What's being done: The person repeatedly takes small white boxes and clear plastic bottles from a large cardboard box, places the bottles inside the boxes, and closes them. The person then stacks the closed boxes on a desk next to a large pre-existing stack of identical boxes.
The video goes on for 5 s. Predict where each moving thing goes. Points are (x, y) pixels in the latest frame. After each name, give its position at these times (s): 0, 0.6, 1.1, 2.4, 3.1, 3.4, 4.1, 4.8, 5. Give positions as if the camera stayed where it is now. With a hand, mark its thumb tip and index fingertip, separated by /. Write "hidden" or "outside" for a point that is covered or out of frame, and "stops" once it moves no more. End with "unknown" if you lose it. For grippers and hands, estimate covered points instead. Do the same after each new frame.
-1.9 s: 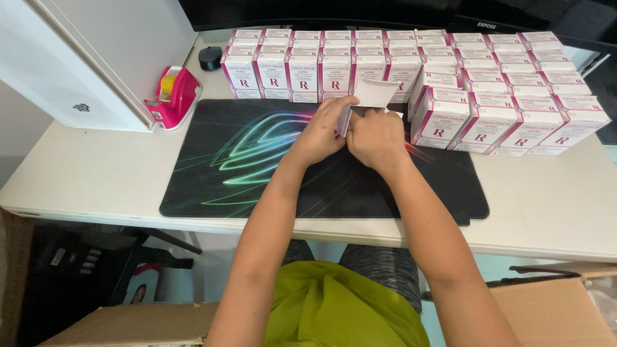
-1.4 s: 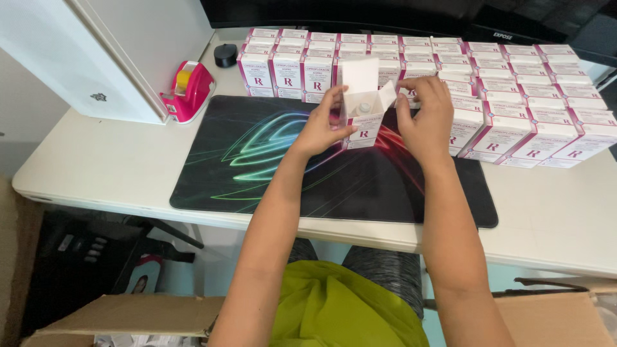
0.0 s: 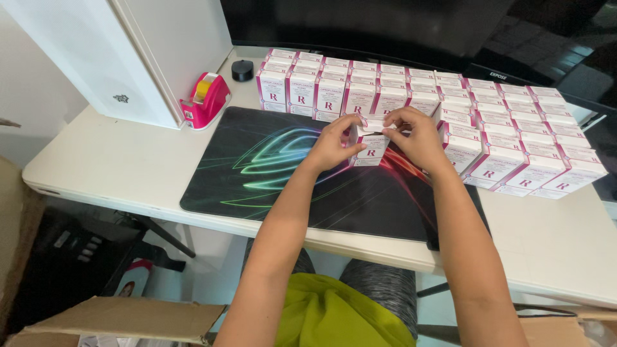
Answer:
white and pink medicine box: (369, 145) (369, 140) (394, 127) (414, 123) (414, 123) (414, 123) hidden hidden hidden
small clear plastic bottle: hidden hidden hidden hidden hidden (588, 339) (390, 153) (277, 158) (277, 158)
left hand: (365, 147)/(361, 124) (362, 148)/(364, 131) (385, 140)/(393, 119) (511, 199)/(561, 187) outside outside (390, 179)/(385, 134) (11, 215)/outside outside
right hand: (383, 132)/(387, 125) (384, 140)/(382, 132) (458, 133)/(463, 115) (593, 162)/(600, 145) outside/(554, 336) outside/(589, 343) (405, 149)/(389, 131) (203, 153)/(180, 116) (95, 202)/(60, 177)

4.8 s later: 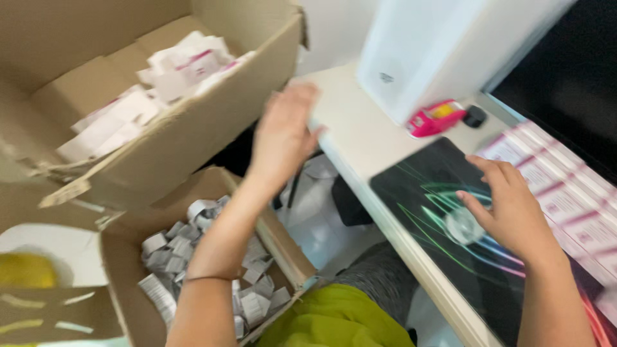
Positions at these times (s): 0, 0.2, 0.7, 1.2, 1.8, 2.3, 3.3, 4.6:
white and pink medicine box: hidden hidden (216, 110) (203, 99) (268, 227) (291, 230) outside outside
folded paper leaflet: hidden hidden hidden hidden hidden (241, 247) (563, 271) (591, 265)
left hand: (318, 134)/(311, 95) (205, 130)/(176, 103) (206, 169)/(200, 171) (193, 172)/(186, 158) (246, 279)/(240, 275) (238, 257)/(249, 248) (542, 304)/(555, 291) outside
right hand: (458, 197)/(469, 159) (370, 169)/(368, 138) (225, 124)/(211, 120) (218, 80)/(219, 79) (301, 213)/(302, 211) (329, 212)/(325, 205) outside outside

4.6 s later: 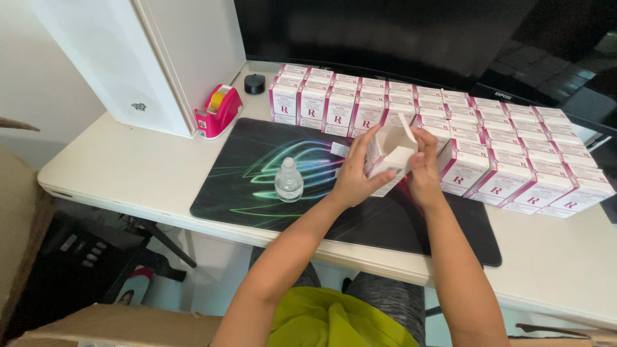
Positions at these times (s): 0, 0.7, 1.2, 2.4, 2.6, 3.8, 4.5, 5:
small clear plastic bottle: (288, 181) (288, 181) (288, 181) (288, 181) (288, 181) (288, 181) (296, 161) (320, 162)
white and pink medicine box: (390, 157) (376, 185) (377, 167) (379, 158) (404, 141) (380, 154) stops
folded paper leaflet: (339, 150) (339, 150) (339, 150) (339, 150) (339, 150) (339, 150) (335, 163) (323, 176)
left hand: (396, 175)/(377, 127) (376, 165)/(372, 153) (388, 172)/(367, 145) (396, 176)/(358, 131) (400, 185)/(371, 148) (341, 151)/(333, 137) (311, 163)/(290, 150) (308, 172)/(305, 138)
right hand: (422, 153)/(414, 130) (370, 191)/(376, 156) (389, 162)/(393, 146) (382, 173)/(373, 149) (417, 143)/(435, 118) (377, 172)/(418, 142) (348, 181)/(343, 169) (340, 182)/(339, 162)

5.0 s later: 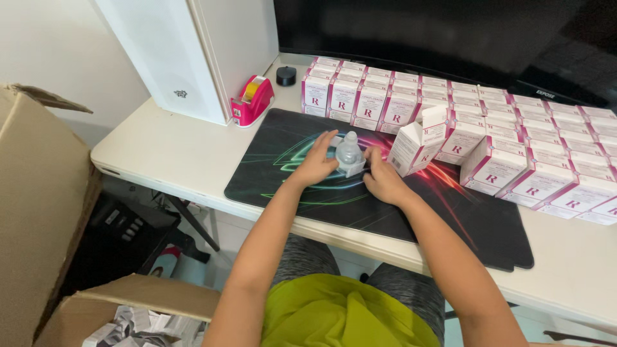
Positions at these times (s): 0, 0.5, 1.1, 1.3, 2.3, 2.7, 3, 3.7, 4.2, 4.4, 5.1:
small clear plastic bottle: (349, 154) (355, 154) (358, 151) (357, 150) (382, 142) (435, 125) (461, 114) (455, 121) (452, 122) (446, 123) (428, 126)
white and pink medicine box: (415, 146) (415, 146) (415, 146) (415, 146) (415, 146) (411, 159) (414, 133) (418, 138) (420, 139) (419, 141) (408, 144)
folded paper leaflet: (352, 168) (355, 166) (355, 162) (354, 161) (367, 148) (418, 128) (445, 115) (439, 119) (435, 120) (430, 122) (410, 130)
left hand: (337, 163)/(336, 130) (346, 168)/(342, 137) (356, 171)/(348, 137) (359, 167)/(348, 136) (350, 130)/(348, 112) (415, 165)/(424, 136) (408, 160)/(405, 138) (405, 163)/(415, 154) (404, 164)/(415, 148) (403, 165)/(420, 148) (400, 171)/(422, 154)
right hand: (368, 175)/(368, 156) (367, 182)/(371, 145) (356, 170)/(371, 140) (359, 167)/(370, 142) (373, 155)/(390, 131) (427, 140)/(432, 117) (449, 129)/(456, 111) (442, 127)/(451, 118) (439, 130)/(449, 117) (433, 132)/(443, 116) (418, 143)/(436, 116)

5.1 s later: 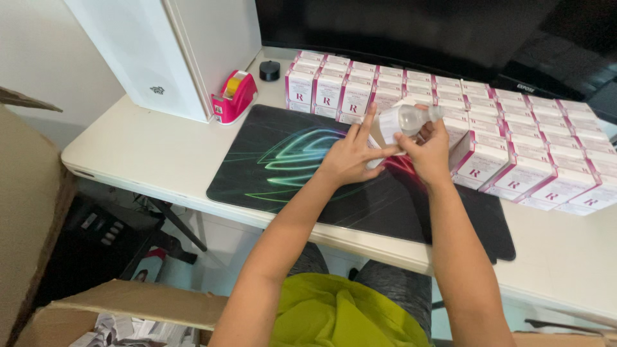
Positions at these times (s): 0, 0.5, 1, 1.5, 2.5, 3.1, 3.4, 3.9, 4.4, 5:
small clear plastic bottle: (408, 120) (402, 131) (394, 138) (391, 147) (395, 144) (388, 148) (385, 153) hidden hidden hidden
white and pink medicine box: (386, 141) (382, 139) (376, 147) (376, 155) (378, 149) (378, 150) (381, 156) (394, 161) (387, 162) (388, 166)
folded paper leaflet: (389, 124) (384, 134) (375, 141) (375, 155) (379, 149) hidden hidden hidden hidden hidden
left hand: (382, 166)/(403, 149) (378, 171)/(395, 156) (376, 173)/(391, 142) (372, 173)/(381, 130) (373, 172)/(381, 147) (375, 172)/(379, 160) (373, 175)/(376, 168) (374, 178)/(380, 172) (363, 180)/(377, 150) (363, 183)/(381, 154)
right hand: (398, 138)/(415, 109) (401, 153)/(407, 114) (401, 159)/(389, 120) (398, 167)/(387, 129) (393, 160)/(388, 136) (391, 160)/(394, 141) (391, 164)/(393, 142) (388, 171)/(387, 145) (394, 182)/(372, 174) (387, 183)/(369, 181)

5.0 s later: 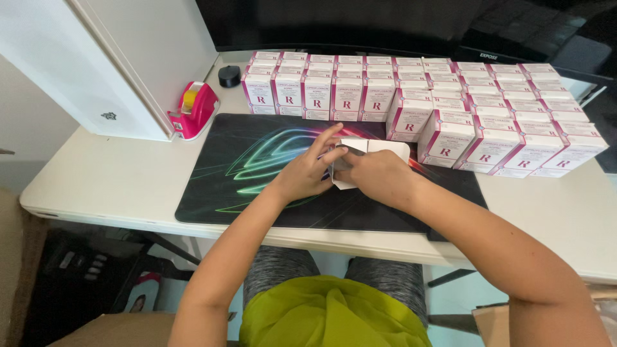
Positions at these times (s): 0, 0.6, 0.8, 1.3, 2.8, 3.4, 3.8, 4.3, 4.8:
small clear plastic bottle: hidden hidden (341, 156) (346, 164) (345, 164) (347, 167) (349, 168) (350, 170) (353, 171)
white and pink medicine box: (350, 164) (349, 163) (349, 164) (349, 166) (356, 168) (363, 170) (363, 169) (358, 173) (359, 173)
left hand: (335, 180)/(345, 150) (332, 180)/(344, 153) (334, 180)/(341, 157) (334, 180)/(347, 164) (341, 179)/(351, 168) (344, 182)/(351, 166) (346, 185)/(353, 162) (340, 187)/(350, 154) (341, 189)/(350, 148)
right hand: (357, 177)/(340, 178) (354, 173)/(349, 168) (356, 174)/(340, 170) (365, 182)/(339, 182) (375, 210)/(357, 176) (369, 199)/(363, 186) (377, 195)/(358, 182) (367, 202)/(357, 182) (362, 203)/(350, 179)

